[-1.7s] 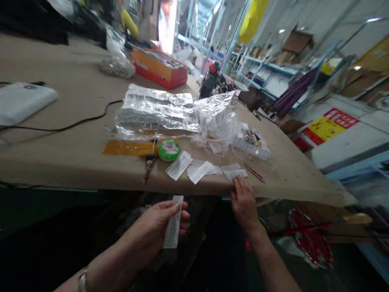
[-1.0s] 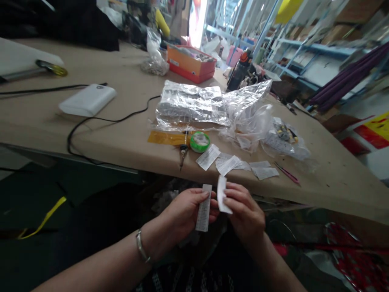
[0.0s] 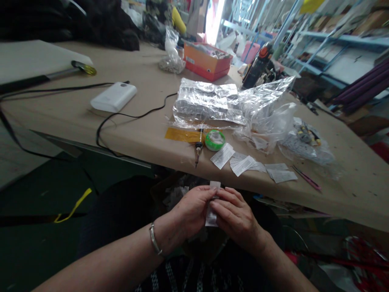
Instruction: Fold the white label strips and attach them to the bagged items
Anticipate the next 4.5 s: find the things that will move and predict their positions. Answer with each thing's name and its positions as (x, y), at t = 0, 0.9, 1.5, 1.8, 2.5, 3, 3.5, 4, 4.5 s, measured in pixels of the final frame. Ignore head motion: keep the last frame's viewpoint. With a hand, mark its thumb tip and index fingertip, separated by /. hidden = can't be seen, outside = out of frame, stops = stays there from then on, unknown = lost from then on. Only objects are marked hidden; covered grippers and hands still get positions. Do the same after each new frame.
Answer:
white label strip bundle: (213, 204) (215, 221) (213, 224) (210, 215) (204, 212) (197, 188) (194, 176) (194, 174) (195, 172)
left hand: (223, 191)/(224, 192) (231, 208)/(230, 219) (227, 210)/(227, 226) (221, 200)/(224, 208) (215, 195)/(216, 205) (203, 189)/(208, 193) (192, 173)/(196, 177) (192, 170)/(196, 175) (192, 168)/(196, 174)
right hand: (217, 219)/(209, 211) (226, 212)/(219, 203) (223, 211)/(215, 202) (220, 201)/(218, 186) (215, 194)/(214, 191) (201, 185)/(204, 188) (198, 174)/(198, 177) (198, 171)/(198, 175) (197, 171)/(196, 173)

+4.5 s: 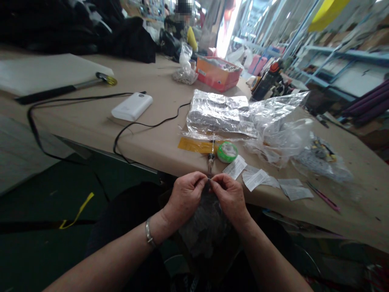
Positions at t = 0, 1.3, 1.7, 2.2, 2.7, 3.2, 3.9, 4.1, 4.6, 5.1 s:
white label strip bundle: hidden (227, 209) (230, 214) (237, 225) (234, 219) (233, 221) (231, 219) (229, 218) (230, 220) (233, 232)
white label strip: hidden (258, 179) (260, 179) (242, 211) hidden hidden hidden hidden hidden hidden
white label strip: hidden hidden hidden hidden (312, 194) (304, 195) (237, 226) hidden hidden hidden
left hand: (207, 181)/(210, 187) (237, 199)/(237, 200) (239, 201)/(239, 204) (246, 205)/(251, 205) (244, 206)/(247, 207) (242, 210)/(241, 210) (238, 210)/(239, 207) (237, 208)/(240, 207) (240, 210)/(242, 208) (244, 218)/(247, 224)
right hand: (211, 184)/(210, 186) (257, 196)/(255, 182) (264, 192)/(258, 187) (250, 221)/(244, 219) (255, 222)/(250, 212) (301, 208)/(295, 199) (235, 230)/(226, 226) (234, 228)/(225, 225) (235, 229)/(226, 224) (238, 225)/(228, 208)

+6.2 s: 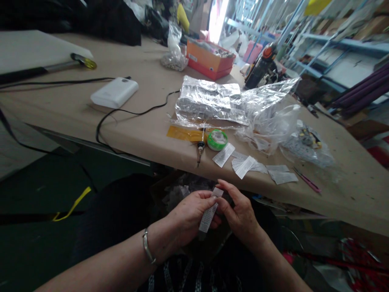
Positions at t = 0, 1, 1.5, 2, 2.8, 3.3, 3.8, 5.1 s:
white label strip bundle: (210, 211) (196, 177) (196, 173) (196, 172) hidden hidden hidden hidden
white label strip bundle: hidden hidden hidden hidden hidden (225, 153) (228, 163) (218, 211)
left hand: (223, 198)/(224, 202) (195, 175)/(198, 177) (194, 170)/(197, 174) (194, 168)/(197, 172) (184, 178)/(190, 176) (193, 188)/(197, 190) (217, 185)/(219, 189) (230, 194)/(235, 192)
right hand: (220, 199)/(218, 183) (200, 176)/(200, 178) (202, 173)/(200, 174) (201, 171)/(200, 173) (219, 146)/(217, 136) (223, 170)/(222, 160) (231, 173)/(226, 172) (230, 208)/(224, 207)

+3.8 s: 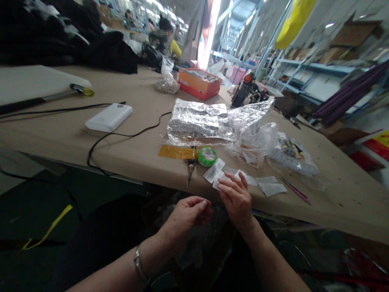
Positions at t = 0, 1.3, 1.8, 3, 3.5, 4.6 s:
white label strip bundle: (218, 179) (210, 230) (211, 223) (212, 228) (207, 223) (208, 234)
white label strip: hidden (216, 215) (211, 224) hidden hidden hidden
white label strip: hidden hidden (273, 190) (284, 196) (205, 228) hidden
left hand: (209, 202)/(211, 206) (221, 211)/(226, 208) (220, 210)/(223, 210) (220, 212)/(222, 214) (213, 210)/(215, 207) (219, 215)/(222, 226)
right hand: (222, 189)/(217, 188) (222, 227)/(216, 225) (218, 231)/(211, 230) (281, 206)/(279, 199) (212, 232)/(205, 230) (217, 225)/(205, 207)

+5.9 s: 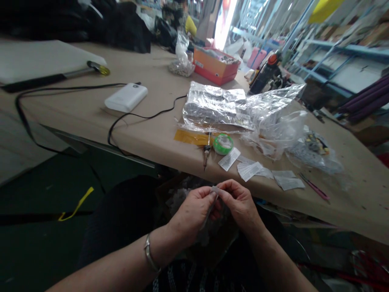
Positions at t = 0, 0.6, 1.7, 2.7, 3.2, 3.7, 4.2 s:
white label strip bundle: (211, 203) (203, 181) (204, 174) hidden hidden hidden hidden
white label strip bundle: hidden hidden hidden (233, 162) (221, 197) (228, 202) (231, 206)
white label strip: hidden hidden hidden hidden (251, 169) (258, 171) (231, 207)
left hand: (222, 193)/(222, 201) (204, 181)/(208, 182) (202, 171)/(205, 175) (215, 189)/(217, 194) (229, 187)/(230, 189) (235, 190)/(239, 193) (240, 196)/(246, 197)
right hand: (218, 190)/(218, 192) (206, 179)/(205, 182) (207, 171)/(206, 174) (234, 177)/(229, 176) (247, 184)/(247, 170) (262, 185)/(256, 179) (235, 216)/(228, 215)

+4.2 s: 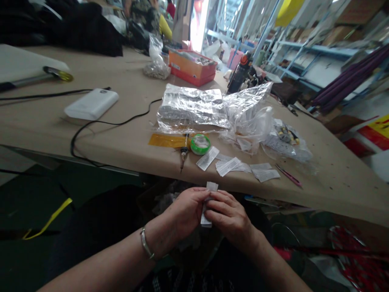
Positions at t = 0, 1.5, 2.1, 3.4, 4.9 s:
white label strip bundle: (208, 205) (204, 205) (202, 205) (196, 214) (180, 180)
white label strip: (266, 174) (203, 209) hidden hidden hidden
left hand: (216, 194)/(222, 195) (211, 195)/(213, 194) (208, 193)/(210, 195) (209, 201)/(209, 206) (177, 178)/(181, 181)
right hand: (213, 215)/(206, 215) (208, 214)/(201, 210) (207, 214)/(199, 211) (205, 202)/(199, 187) (184, 177)/(184, 179)

